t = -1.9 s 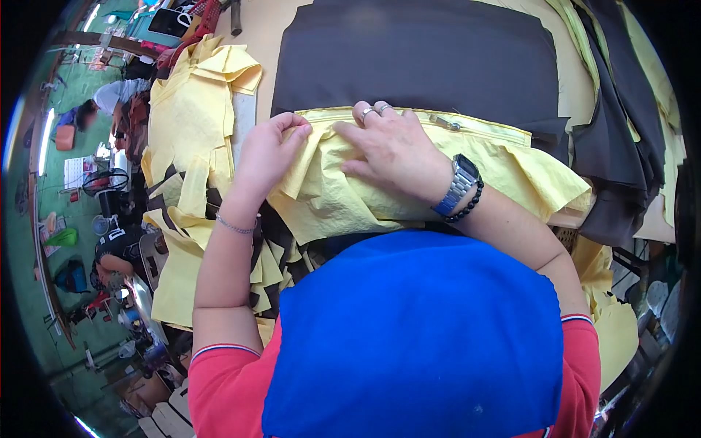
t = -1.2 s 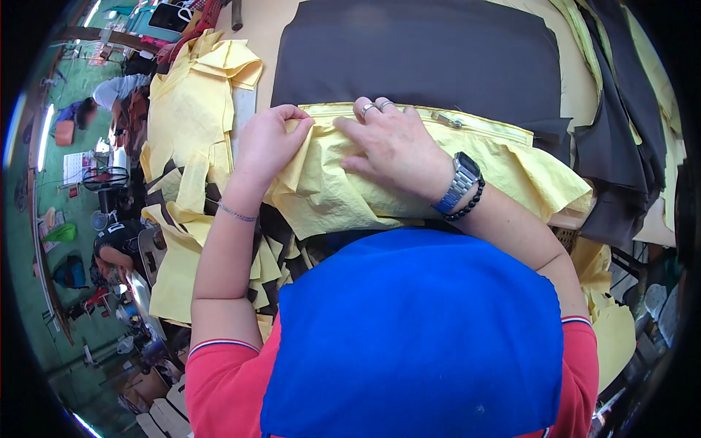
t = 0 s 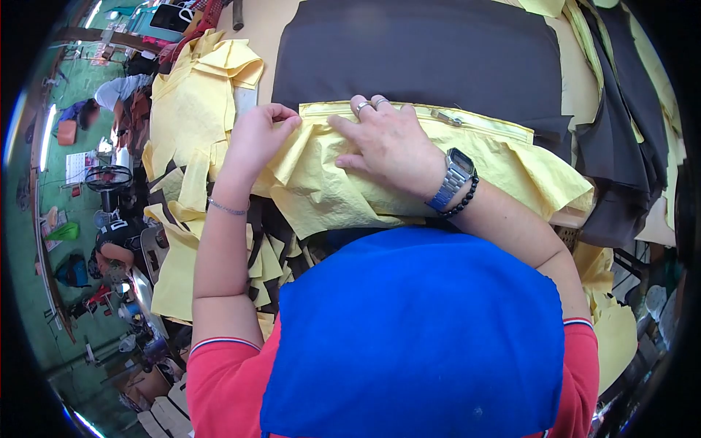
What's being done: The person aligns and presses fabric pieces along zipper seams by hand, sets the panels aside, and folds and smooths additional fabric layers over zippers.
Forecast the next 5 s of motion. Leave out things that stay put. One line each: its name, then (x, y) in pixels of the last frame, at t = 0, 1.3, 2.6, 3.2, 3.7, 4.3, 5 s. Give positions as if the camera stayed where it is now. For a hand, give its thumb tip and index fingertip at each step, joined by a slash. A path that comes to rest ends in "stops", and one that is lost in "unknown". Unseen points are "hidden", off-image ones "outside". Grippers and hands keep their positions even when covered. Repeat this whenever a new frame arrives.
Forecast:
yellow and dark brown zippered fabric panel: (416, 109) (442, 99) hidden (419, 41) stops
yellow fabric lining piece: (194, 112) (194, 112) (194, 112) (194, 112) (181, 115) (191, 186) (376, 200)
left hand: (297, 119)/(292, 119) (460, 95)/(445, 54) unknown
right hand: (341, 161)/(336, 119) (458, 61)/(445, 41) unknown

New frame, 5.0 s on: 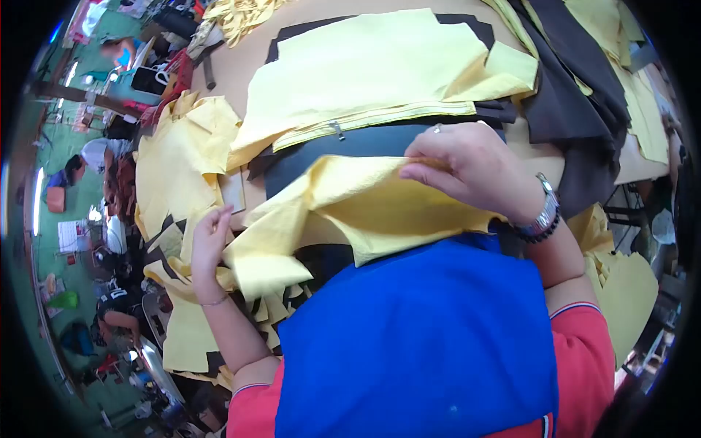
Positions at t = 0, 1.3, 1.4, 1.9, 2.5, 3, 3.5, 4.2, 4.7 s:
yellow and dark brown zippered fabric panel: (378, 72) (378, 72) (378, 72) (374, 75) (385, 91) stops
yellow fabric lining piece: (356, 208) (383, 206) (391, 198) (378, 178) (396, 188) (383, 181) (379, 166) (382, 164) (385, 159)
left hand: (229, 215)/(230, 212) (296, 199)/(297, 198) (296, 178)/(293, 171) (335, 135)/(325, 125) (327, 130)/(322, 122) (361, 166)/(355, 166) (361, 153)/(351, 157) (363, 154)/(353, 158) (366, 156)/(359, 149)
right hand: (408, 176)/(418, 165) (400, 162)/(410, 165) (402, 159)/(411, 157) (397, 151)/(405, 143) (410, 171)/(418, 165) (409, 157)/(418, 155) (407, 149)/(419, 149) stops

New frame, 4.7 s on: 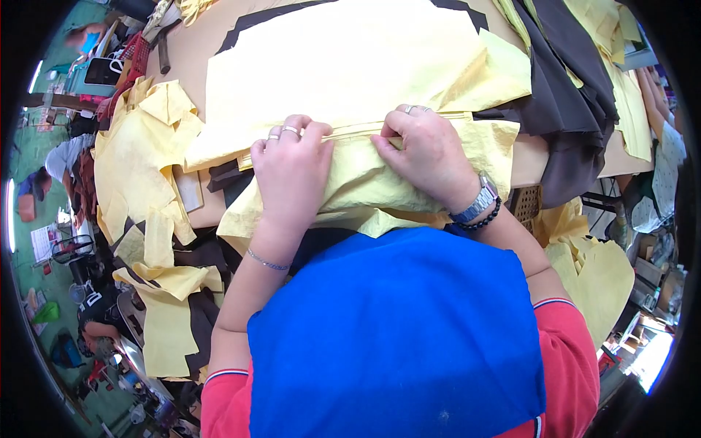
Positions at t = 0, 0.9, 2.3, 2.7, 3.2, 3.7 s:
yellow fabric lining piece: (361, 177) (383, 179) (394, 178) stops
left hand: (333, 145)/(325, 137) (395, 201)/(373, 140) (423, 205)/(404, 133) (429, 203)/(408, 133) (433, 199)/(412, 133) (424, 205)/(409, 142)
right hand: (378, 138)/(393, 139) (410, 132)/(421, 129) (443, 129)/(450, 126) (443, 129)/(448, 126) (436, 138)/(447, 132) (431, 140)/(440, 137)

